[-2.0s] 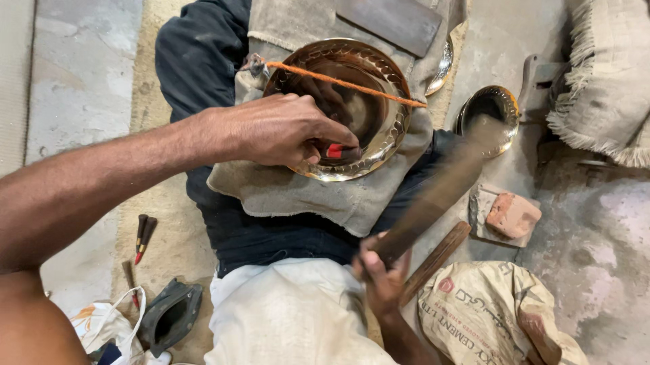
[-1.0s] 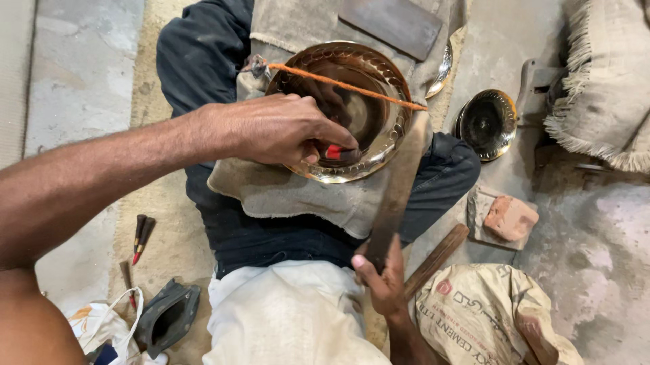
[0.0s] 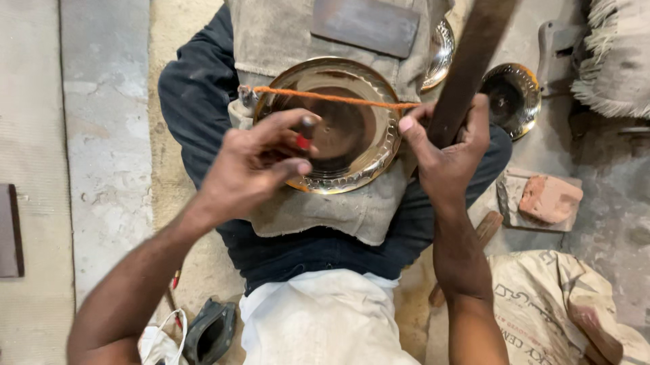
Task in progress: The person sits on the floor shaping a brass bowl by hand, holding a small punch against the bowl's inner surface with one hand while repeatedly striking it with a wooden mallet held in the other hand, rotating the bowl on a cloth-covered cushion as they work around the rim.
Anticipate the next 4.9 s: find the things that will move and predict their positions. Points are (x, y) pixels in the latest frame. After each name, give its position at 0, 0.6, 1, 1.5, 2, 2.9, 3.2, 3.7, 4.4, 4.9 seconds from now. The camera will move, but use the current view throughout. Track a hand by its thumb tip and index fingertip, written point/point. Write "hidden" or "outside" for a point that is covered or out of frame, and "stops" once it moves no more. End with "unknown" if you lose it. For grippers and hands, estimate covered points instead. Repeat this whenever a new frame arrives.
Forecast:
small metal punch with red band: (304, 139) (340, 157) (337, 156) (341, 152) (342, 155) (344, 154) (346, 152) (350, 154) (354, 154) (354, 157)
flat wooden mallet stick: (473, 56) (392, 101) (411, 87) (370, 128) (375, 127) (377, 129) (398, 107) (396, 121) (423, 129) (393, 137)
left hand: (307, 168)/(313, 119) (335, 174)/(351, 136) (338, 175)/(344, 136) (336, 170)/(349, 131) (338, 170)/(351, 136) (339, 168)/(353, 138) (332, 168)/(357, 136) (335, 167)/(362, 131) (343, 173)/(370, 135) (345, 170)/(365, 138)
right hand: (405, 121)/(438, 114) (421, 183)/(445, 138) (432, 172)/(448, 124) (428, 178)/(435, 132) (433, 176)/(439, 130) (433, 181)/(439, 139) (437, 183)/(448, 137) (432, 192)/(441, 148) (430, 192)/(444, 146) (437, 198)/(448, 158)

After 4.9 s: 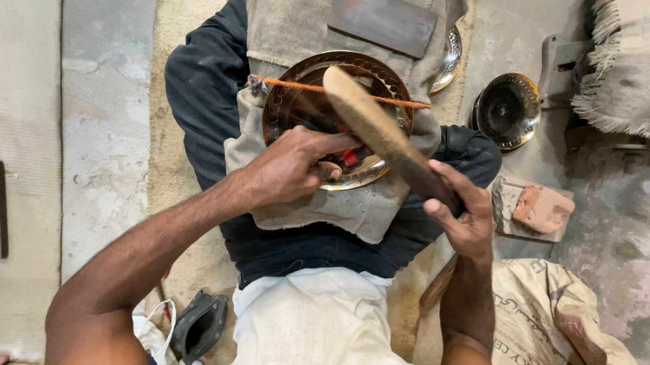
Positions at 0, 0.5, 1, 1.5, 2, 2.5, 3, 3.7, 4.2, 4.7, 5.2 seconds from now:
flat wooden mallet stick: (391, 140) (411, 132) (394, 121) (416, 124) (444, 123) (446, 137) (401, 154) (418, 166) (447, 174) (472, 185) (399, 182)
left hand: (342, 170)/(364, 139) (337, 170)/(364, 135) (334, 160)/(369, 126) (340, 164)/(370, 129) (343, 166)/(371, 132) (341, 164)/(370, 133) (341, 168)/(371, 133) (345, 166)/(378, 131) (344, 163)/(378, 131) (342, 163)/(378, 134) (343, 165)/(376, 136)
right hand: (430, 203)/(443, 164) (423, 207)/(449, 166) (417, 187)/(440, 148) (421, 195)/(447, 154) (424, 197)/(452, 161) (415, 210)/(438, 173) (411, 216)/(439, 180) (405, 236)/(419, 214) (404, 234)/(412, 220) (403, 239)/(408, 227) (391, 247)/(396, 236)

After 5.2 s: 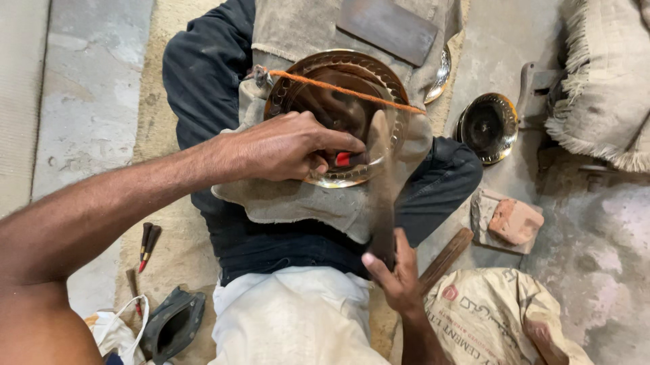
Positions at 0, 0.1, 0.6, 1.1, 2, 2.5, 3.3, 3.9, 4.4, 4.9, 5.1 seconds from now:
small metal punch with red band: (345, 159) (346, 159) (347, 160) (346, 161) (344, 162) (329, 88) (354, 152) (352, 150) stops
flat wooden mallet stick: (381, 191) (414, 197) (384, 195) (427, 206) (380, 197) (470, 133) (422, 89) (421, 104) (403, 114) (398, 123) (394, 130)
left hand: (328, 170)/(362, 144) (327, 168)/(365, 146) (328, 169)/(365, 150) (323, 166)/(364, 153) (318, 165)/(364, 154) (326, 111)/(354, 61) (349, 169)/(369, 130) (346, 168)/(359, 129) (344, 165)/(358, 125) (346, 167)/(360, 128) (345, 166)/(362, 129)
right hand: (370, 255)/(376, 244) (370, 256)/(376, 245) (369, 259)/(376, 247) (363, 261)/(367, 251) (368, 260)/(374, 252) (384, 201)/(410, 193) (418, 172)/(449, 132) (429, 187)/(444, 141) (426, 180)/(446, 134) (422, 189)/(442, 144) (420, 195)/(436, 149)

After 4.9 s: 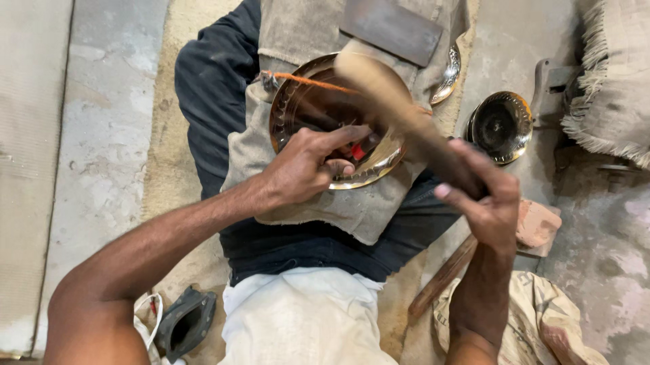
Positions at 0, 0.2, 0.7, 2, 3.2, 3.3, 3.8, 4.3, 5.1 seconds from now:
flat wooden mallet stick: (409, 124) (404, 130) (421, 119) (404, 140) (418, 137) (439, 116) (446, 115) (420, 134) (484, 133)
left hand: (357, 168)/(370, 130) (355, 168)/(372, 131) (355, 170)/(373, 134) (348, 162)/(377, 138) (351, 175)/(371, 139) (351, 169)/(378, 131) (351, 167)/(381, 131) (350, 165)/(379, 133) (355, 167)/(386, 137)
right hand: (434, 191)/(454, 145) (433, 197)/(449, 150) (435, 201)/(452, 156) (437, 202)/(452, 169) (436, 204)/(463, 165) (442, 197)/(474, 156) (437, 196)/(463, 158) (431, 201)/(459, 165) (438, 212)/(459, 177)

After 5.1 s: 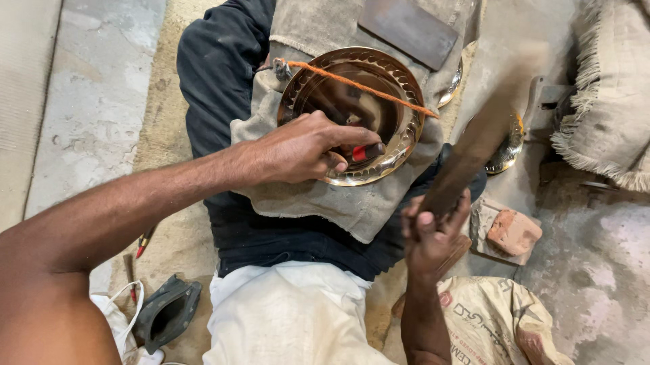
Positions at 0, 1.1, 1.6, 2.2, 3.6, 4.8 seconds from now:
flat wooden mallet stick: (473, 142) (429, 153) (402, 168) (420, 178) (403, 194) (400, 186)
right hand: (424, 216)/(446, 183) (403, 223)/(431, 192) (399, 234)/(426, 205) (404, 235)/(402, 219) (377, 251)/(376, 239) (381, 239)/(379, 228)

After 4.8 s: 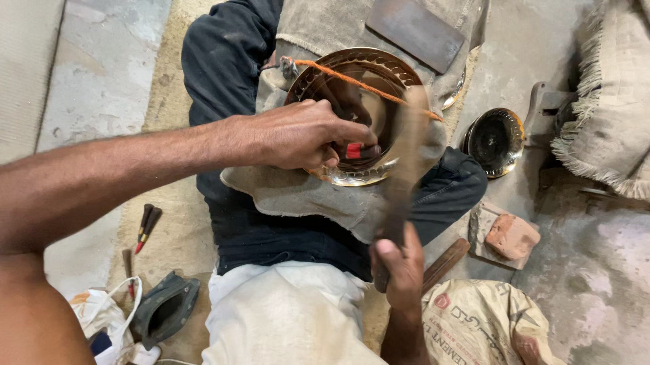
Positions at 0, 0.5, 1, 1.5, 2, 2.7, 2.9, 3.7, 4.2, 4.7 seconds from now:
small metal punch with red band: (356, 151) (356, 152) (354, 154) (353, 155) (351, 156) (346, 156) (346, 157) (341, 160) (345, 151) (347, 150)
flat wooden mallet stick: (399, 188) (430, 206) (398, 193) (389, 195) (427, 226) (372, 202) (389, 204) (392, 212) (418, 225) (372, 198)
left hand: (335, 158)/(376, 140) (335, 158)/(377, 143) (329, 155)/(372, 146) (327, 155)/(373, 150) (323, 154)/(371, 152) (317, 154)/(364, 152) (318, 154)/(367, 153) (312, 154)/(363, 158) (316, 150)/(363, 144) (315, 147)/(365, 143)
right hand: (378, 239)/(376, 229) (381, 247)/(381, 235) (366, 248)/(365, 233) (363, 248)/(363, 234) (367, 254)/(366, 240) (353, 257)/(351, 244) (353, 258)/(352, 246) (348, 256)/(346, 241) (360, 255)/(358, 235) (349, 251)/(347, 242)

